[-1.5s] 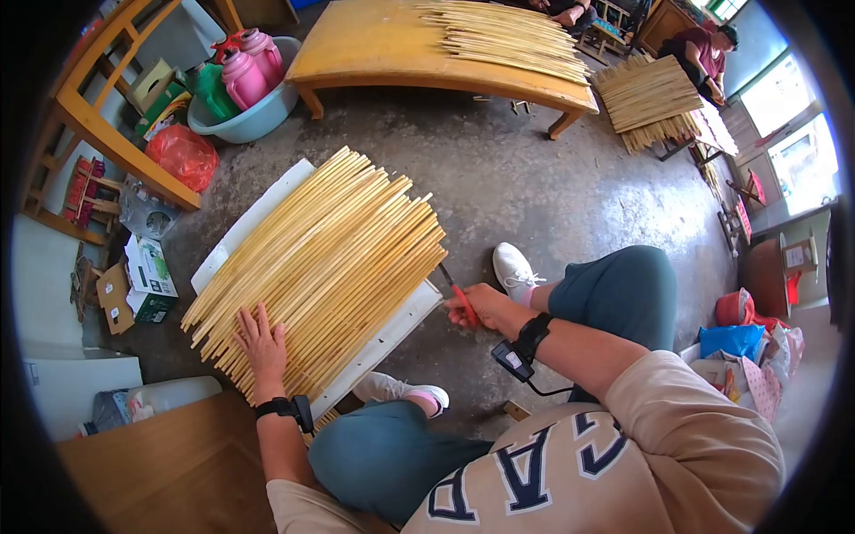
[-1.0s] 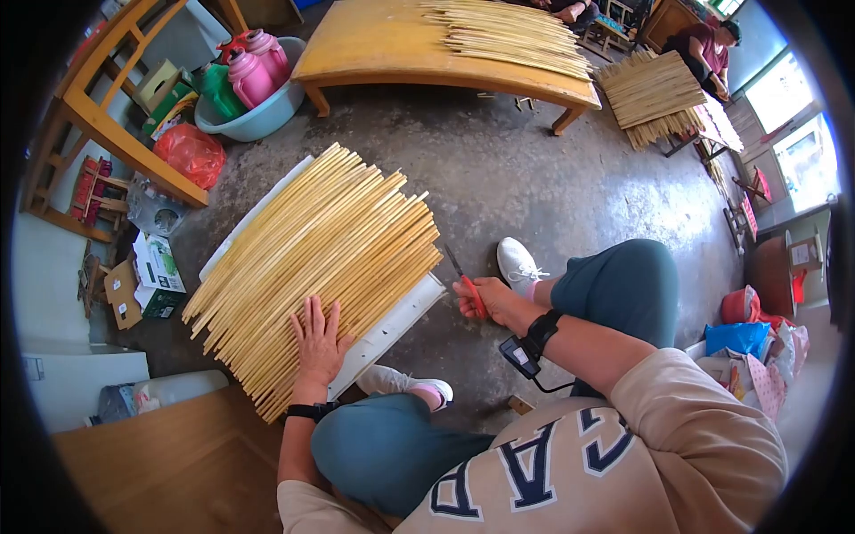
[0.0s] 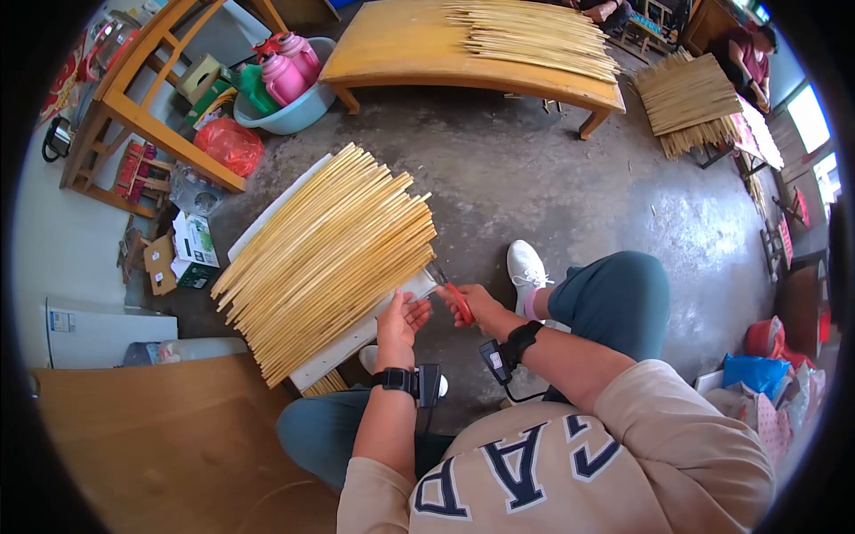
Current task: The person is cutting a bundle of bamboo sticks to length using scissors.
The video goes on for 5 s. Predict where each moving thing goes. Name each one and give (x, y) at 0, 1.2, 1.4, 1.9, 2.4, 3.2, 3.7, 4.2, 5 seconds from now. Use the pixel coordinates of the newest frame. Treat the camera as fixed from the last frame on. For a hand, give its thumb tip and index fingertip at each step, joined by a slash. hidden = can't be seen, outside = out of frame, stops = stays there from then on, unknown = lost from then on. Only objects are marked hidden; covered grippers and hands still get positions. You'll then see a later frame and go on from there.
red-handled scissors: (450, 290) (458, 285) (460, 288) (474, 288) (467, 278) (470, 279) (470, 277) (467, 278) (471, 292)
bundle of bamboo sticks: (327, 254) (332, 254) (333, 255) (339, 258) (321, 269) (319, 274) (335, 256) stops
left hand: (401, 287)/(414, 294) (406, 275)/(414, 281) (407, 276)/(415, 282) (406, 276)/(418, 280) (409, 276)/(424, 282) (397, 306)/(365, 291) (432, 305)/(402, 276) unknown
right hand: (444, 283)/(451, 301) (445, 276)/(454, 301) (445, 283)/(457, 301) (447, 285)/(459, 302) (454, 273)/(467, 291) (464, 268)/(474, 288) (461, 266)/(470, 288) (455, 280)/(480, 282) (458, 292)/(471, 307)

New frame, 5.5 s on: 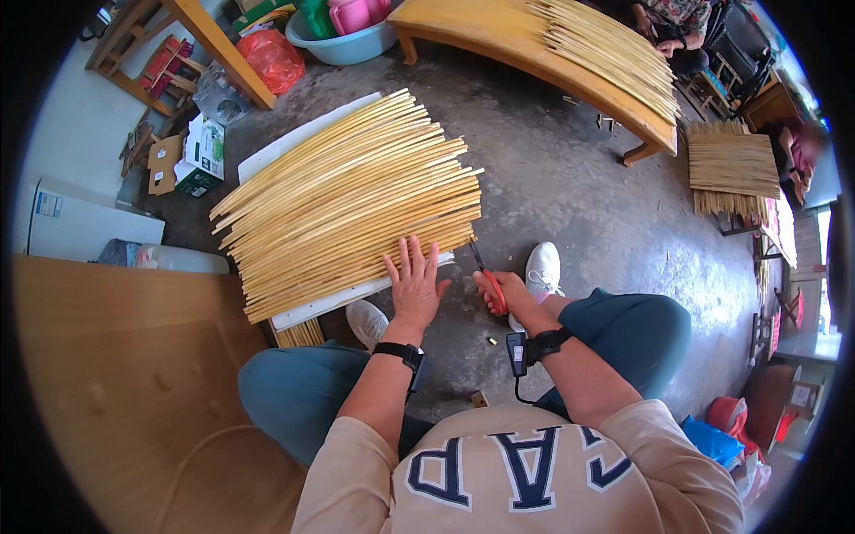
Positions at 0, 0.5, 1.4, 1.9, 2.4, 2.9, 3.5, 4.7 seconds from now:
left hand: (446, 278)/(432, 241) (420, 267)/(385, 240) (419, 243)/(401, 215) unknown

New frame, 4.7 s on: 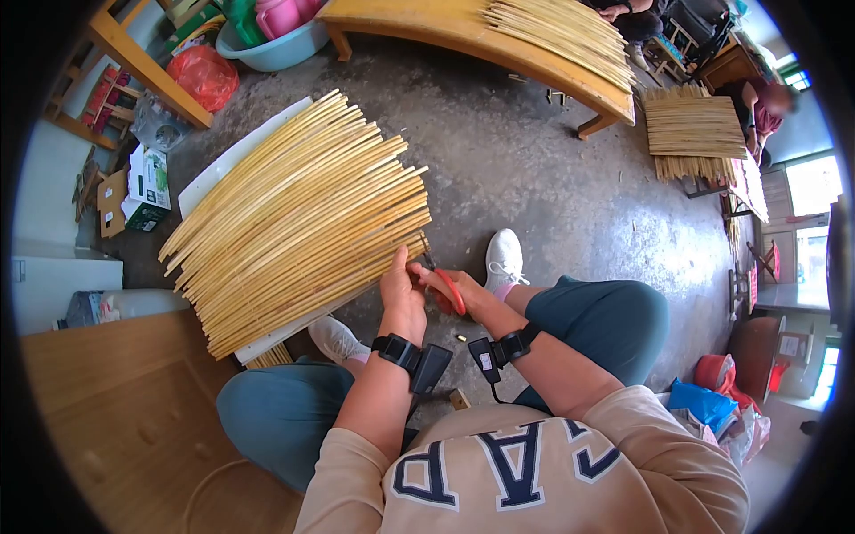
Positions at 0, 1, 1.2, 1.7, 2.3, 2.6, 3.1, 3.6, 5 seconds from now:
right hand: (423, 262)/(426, 289) (421, 270)/(435, 294) (423, 267)/(434, 294) (427, 263)/(432, 287) (435, 278)/(446, 300) (435, 285)/(449, 300) (428, 277)/(444, 292) (425, 281)/(437, 290) (433, 279)/(441, 299)

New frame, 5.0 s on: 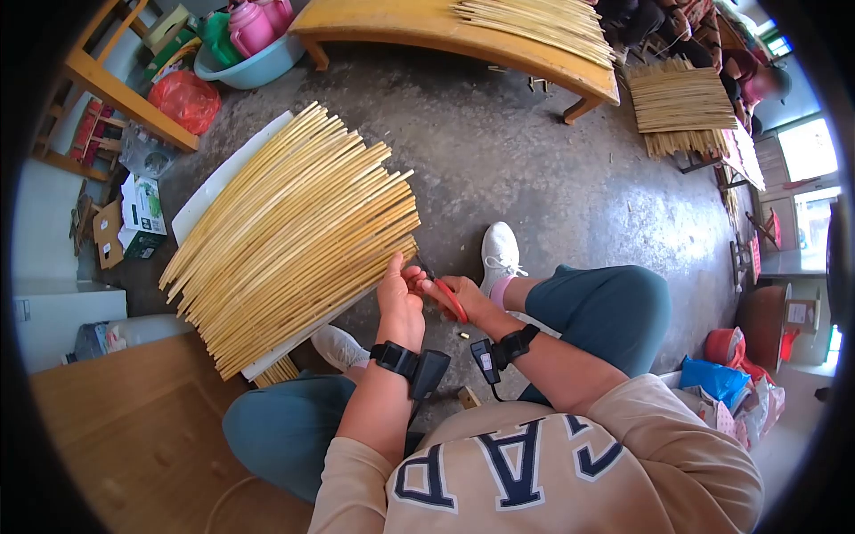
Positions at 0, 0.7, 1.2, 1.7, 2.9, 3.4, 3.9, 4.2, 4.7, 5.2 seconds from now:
left hand: (396, 249)/(404, 259) (400, 251)/(403, 257) (402, 252)/(403, 260) (401, 254)/(402, 259) (405, 259)/(409, 267) (396, 248)/(392, 241) (396, 251)/(393, 246) stops

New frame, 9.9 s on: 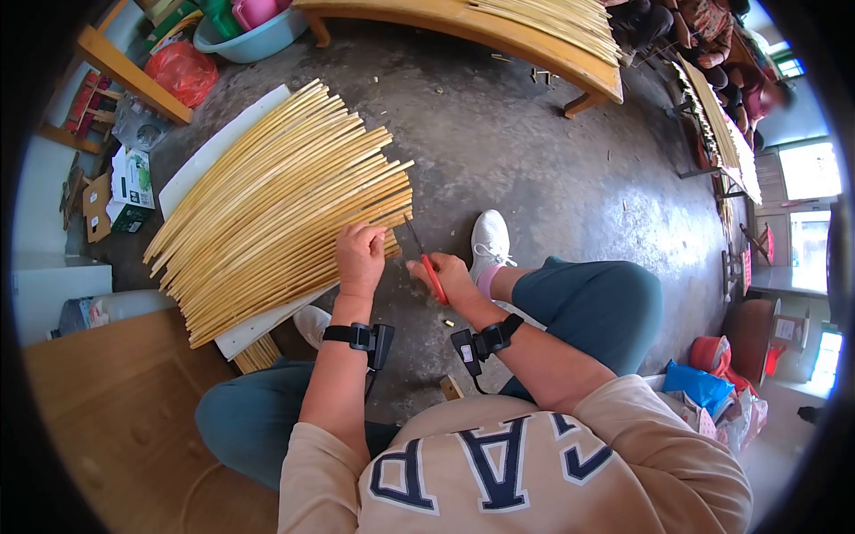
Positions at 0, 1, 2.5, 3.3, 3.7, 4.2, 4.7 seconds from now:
right hand: (412, 260)/(426, 275) (404, 271)/(426, 275) (413, 263)/(432, 276) (405, 267)/(423, 280) (403, 267)/(420, 279) (401, 275)/(419, 283) (402, 268)/(417, 282)

